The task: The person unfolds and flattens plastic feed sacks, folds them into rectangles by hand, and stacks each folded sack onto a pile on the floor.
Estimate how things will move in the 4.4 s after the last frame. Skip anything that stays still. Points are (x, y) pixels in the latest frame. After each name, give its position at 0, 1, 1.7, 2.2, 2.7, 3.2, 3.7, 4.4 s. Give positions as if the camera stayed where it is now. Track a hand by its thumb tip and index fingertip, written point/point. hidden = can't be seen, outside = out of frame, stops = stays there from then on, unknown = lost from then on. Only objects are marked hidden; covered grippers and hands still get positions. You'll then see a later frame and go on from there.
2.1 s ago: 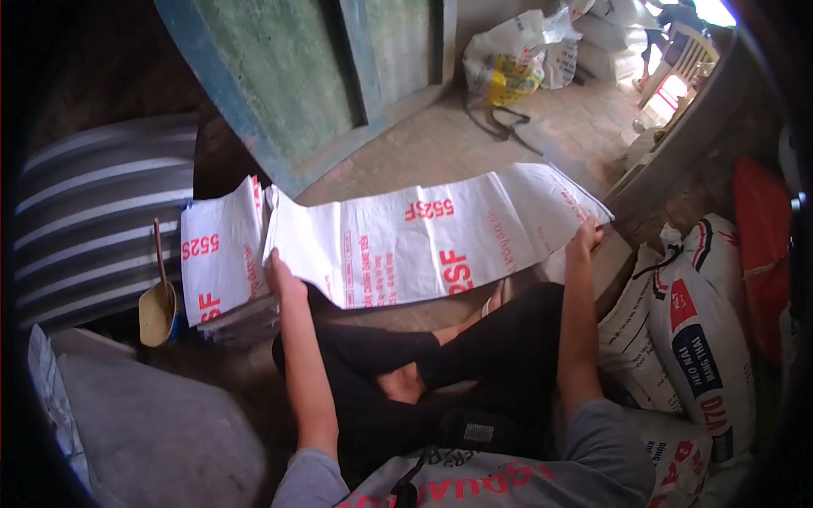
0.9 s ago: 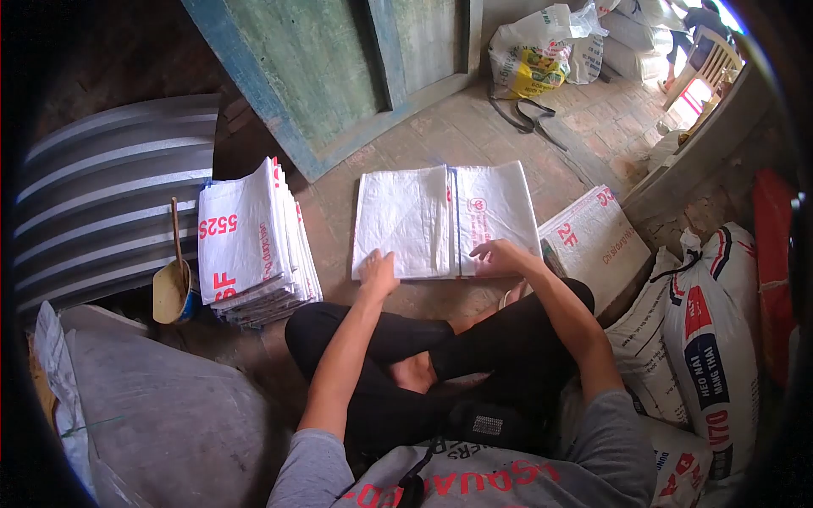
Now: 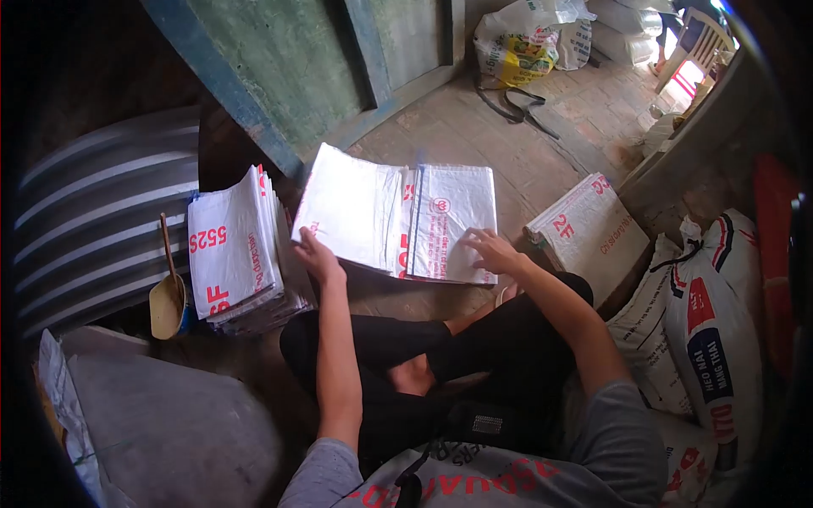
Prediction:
white feed sack with red print: (400, 221) (449, 226) (412, 217) (205, 199) (223, 244) stops
white feed sack with red print and green thread: (589, 236) (589, 236) (589, 236) (589, 236) (589, 236) (589, 236) (595, 234) (484, 222)
left hand: (300, 230)/(308, 234) (414, 266)/(395, 255) (381, 234)/(384, 230) (190, 275)/(192, 264) (217, 296)/(209, 303) (397, 252)/(398, 244) (402, 254)/(406, 244) (413, 258)/(373, 223)
right hand: (476, 268)/(465, 243) (489, 225)/(496, 221) (466, 224)/(463, 239) (470, 202)/(462, 211) (498, 185)/(490, 186) (559, 230)/(549, 237) (577, 229)/(573, 260) (438, 276)/(420, 265)

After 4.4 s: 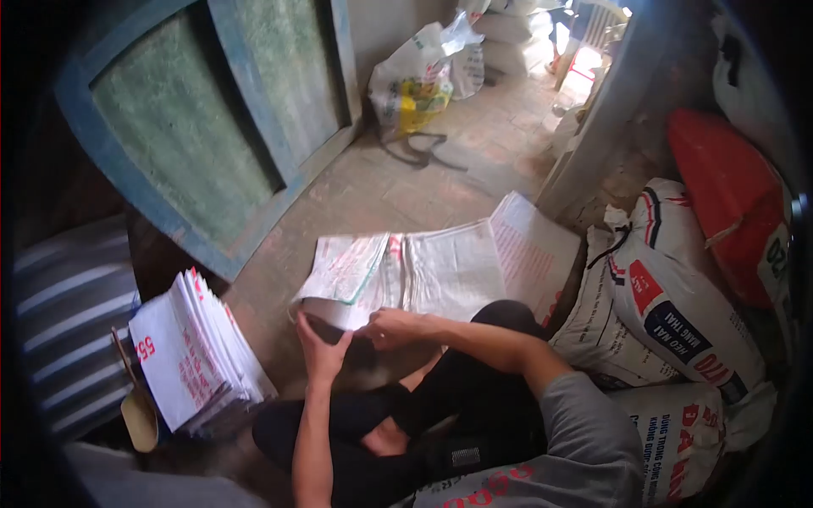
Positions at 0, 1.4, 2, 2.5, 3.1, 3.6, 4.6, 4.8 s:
white feed sack with red print and green thread: (406, 277) (364, 296) (351, 294) (315, 300) (353, 291) (350, 290) (378, 284) (369, 286)
left hand: (349, 331)/(302, 308) (238, 320)/(244, 314) (211, 336)/(215, 332) (218, 329)/(227, 323) (346, 328)/(333, 310) (274, 333)/(270, 335) (385, 328)/(396, 336) (371, 326)/(384, 330)
right hand: (378, 341)/(357, 335) (500, 198)/(519, 197) (500, 216)/(509, 217) (394, 306)/(386, 279) (411, 321)/(387, 283) (401, 297)/(398, 276) (414, 272)/(418, 274) (397, 268)/(393, 272)

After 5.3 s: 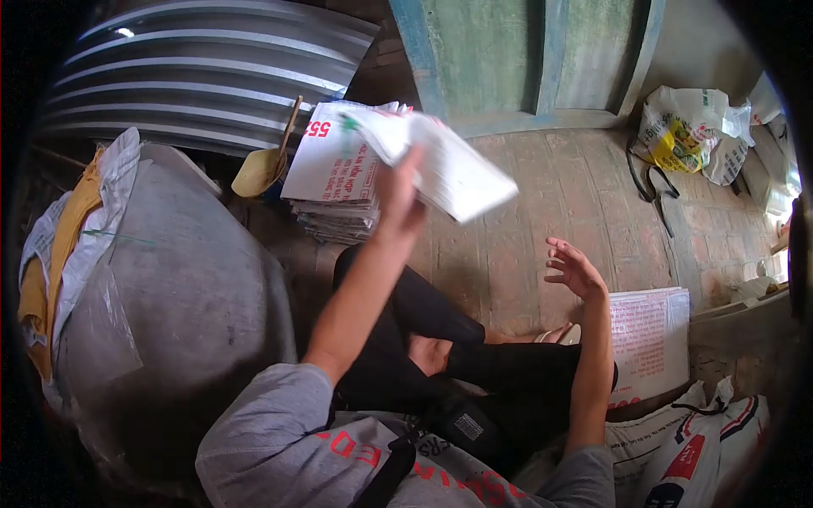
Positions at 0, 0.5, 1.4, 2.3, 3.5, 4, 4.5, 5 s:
white feed sack with red print and green thread: (438, 163) (345, 150) stops
white feed sack with red text and stripe: (643, 345) (643, 345) (646, 345) (574, 222) (576, 235) (551, 230) (532, 225) (529, 233)
left hand: (415, 145)/(416, 130) (322, 169)/(320, 170) (490, 252)/(498, 239) (507, 250)/(499, 205) (434, 134)/(429, 130) (383, 150)/(387, 157) (495, 241)/(496, 233) (448, 219)/(435, 215)
right hand: (562, 244)/(549, 240) (567, 239)/(557, 234) (623, 310)/(611, 306) (508, 272)/(506, 239) (701, 295)/(704, 294) (699, 282)/(698, 278) (595, 227)/(597, 226) (590, 259)/(605, 241)

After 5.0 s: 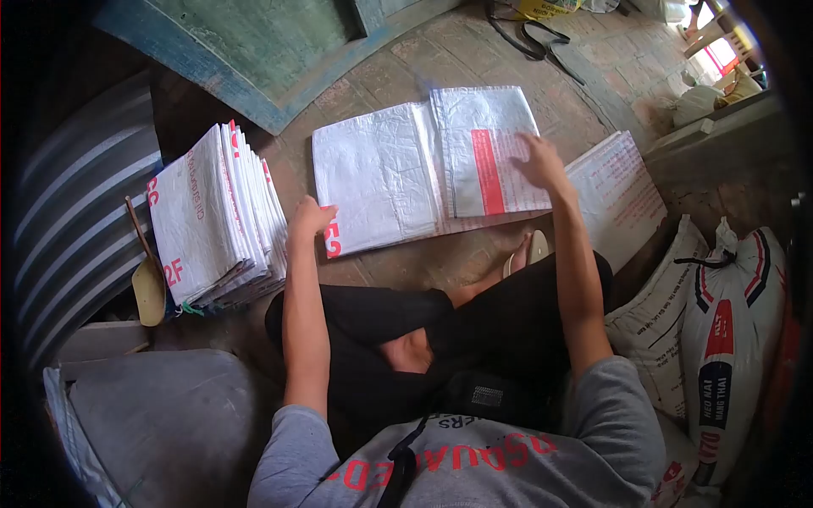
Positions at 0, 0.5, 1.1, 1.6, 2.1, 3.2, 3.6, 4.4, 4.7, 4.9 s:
white feed sack with red text and stripe: (429, 171) (424, 158) (406, 148) (438, 130) (459, 146) (218, 173) (171, 208) (192, 215) stops
left hand: (336, 207)/(321, 210) (318, 199)/(312, 202) (296, 184)/(287, 181) (435, 194)/(428, 162) (419, 208)/(399, 202) (170, 253)/(177, 251) (164, 271)/(162, 271) (377, 463)/(386, 455) (392, 451)/(407, 445) (396, 438)/(412, 433)
right hand: (513, 159)/(520, 131) (532, 144)/(535, 120) (483, 187)/(465, 169) (501, 104)/(462, 123) (513, 154)/(518, 155) (474, 177)/(450, 196) (475, 176)/(450, 190) (548, 158)/(543, 153) (549, 160)/(545, 153) (560, 166)/(557, 158)

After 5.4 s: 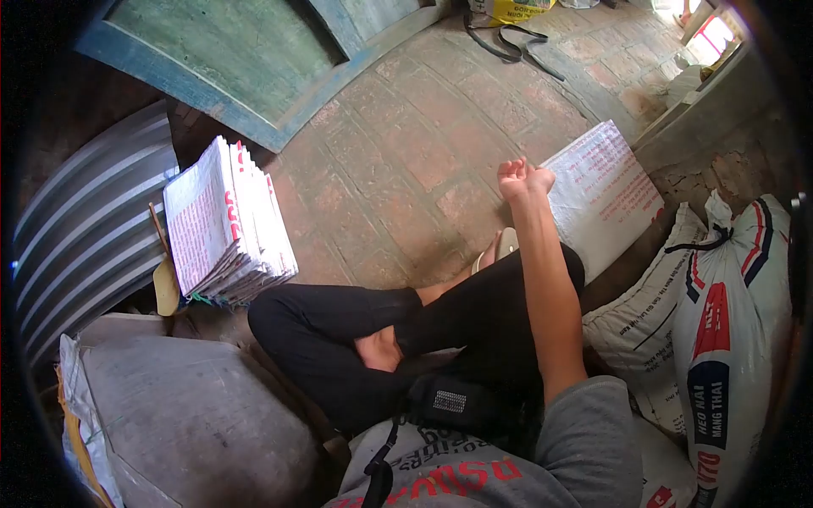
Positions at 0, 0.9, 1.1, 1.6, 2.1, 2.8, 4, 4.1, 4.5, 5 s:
white feed sack with red text and stripe: (600, 197) (614, 177) (501, 112) (414, 176) (427, 190) (448, 188) (411, 185) (408, 183) (366, 181) (343, 194)
left hand: (344, 427)/(368, 428) (223, 234)/(241, 213) (304, 199)/(322, 187) (352, 208)/(321, 192) (366, 221)/(338, 196) (301, 218)/(308, 222) (246, 197)/(257, 192) (250, 199)/(257, 197) (223, 213)/(225, 200) (228, 213)/(233, 205)
right hand: (537, 168)/(526, 161) (558, 133)/(568, 147) (433, 195)/(440, 185) (397, 269)/(391, 249) (478, 223)/(496, 203) (705, 179)/(722, 172) (632, 116)/(643, 120) (636, 106)/(650, 108) (607, 89)/(621, 95) (427, 181)/(417, 163)

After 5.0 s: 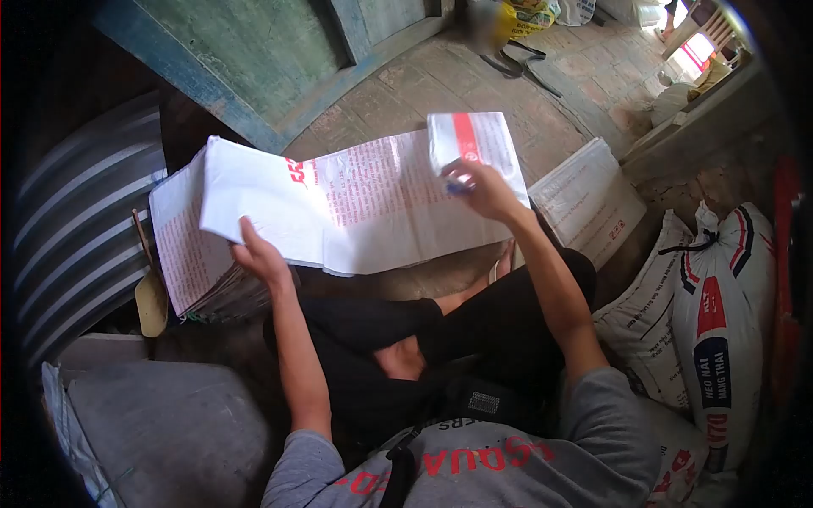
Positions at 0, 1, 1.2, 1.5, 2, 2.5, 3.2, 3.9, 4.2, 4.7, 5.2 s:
white feed sack with red text and stripe: (375, 203) (412, 200) (415, 199) (406, 192) (438, 192) (433, 193) (369, 193) (190, 221) stops
white feed sack with faint red print: (589, 203) (589, 203) (589, 203) (589, 203) (589, 203) (589, 203) (589, 203) (589, 203) (589, 203) (619, 211) (641, 144)
left hand: (241, 221)/(242, 213) (328, 227)/(308, 225) (322, 239)/(305, 239) (294, 217)/(288, 214) (447, 201)/(444, 197) (435, 254)/(443, 263) (316, 214)/(321, 202) (194, 271)/(193, 269) (288, 226)/(285, 215) (387, 240)/(385, 230) (382, 227)/(381, 217)
right hand: (455, 192)/(447, 174) (438, 208)/(452, 187) (438, 213)/(448, 191) (433, 197)/(439, 189) (477, 146)/(475, 149) (490, 175)/(492, 174) (482, 157)/(458, 161) (537, 132)/(520, 127) (528, 185)/(524, 189) (560, 191)/(543, 196) (574, 149)/(590, 150)

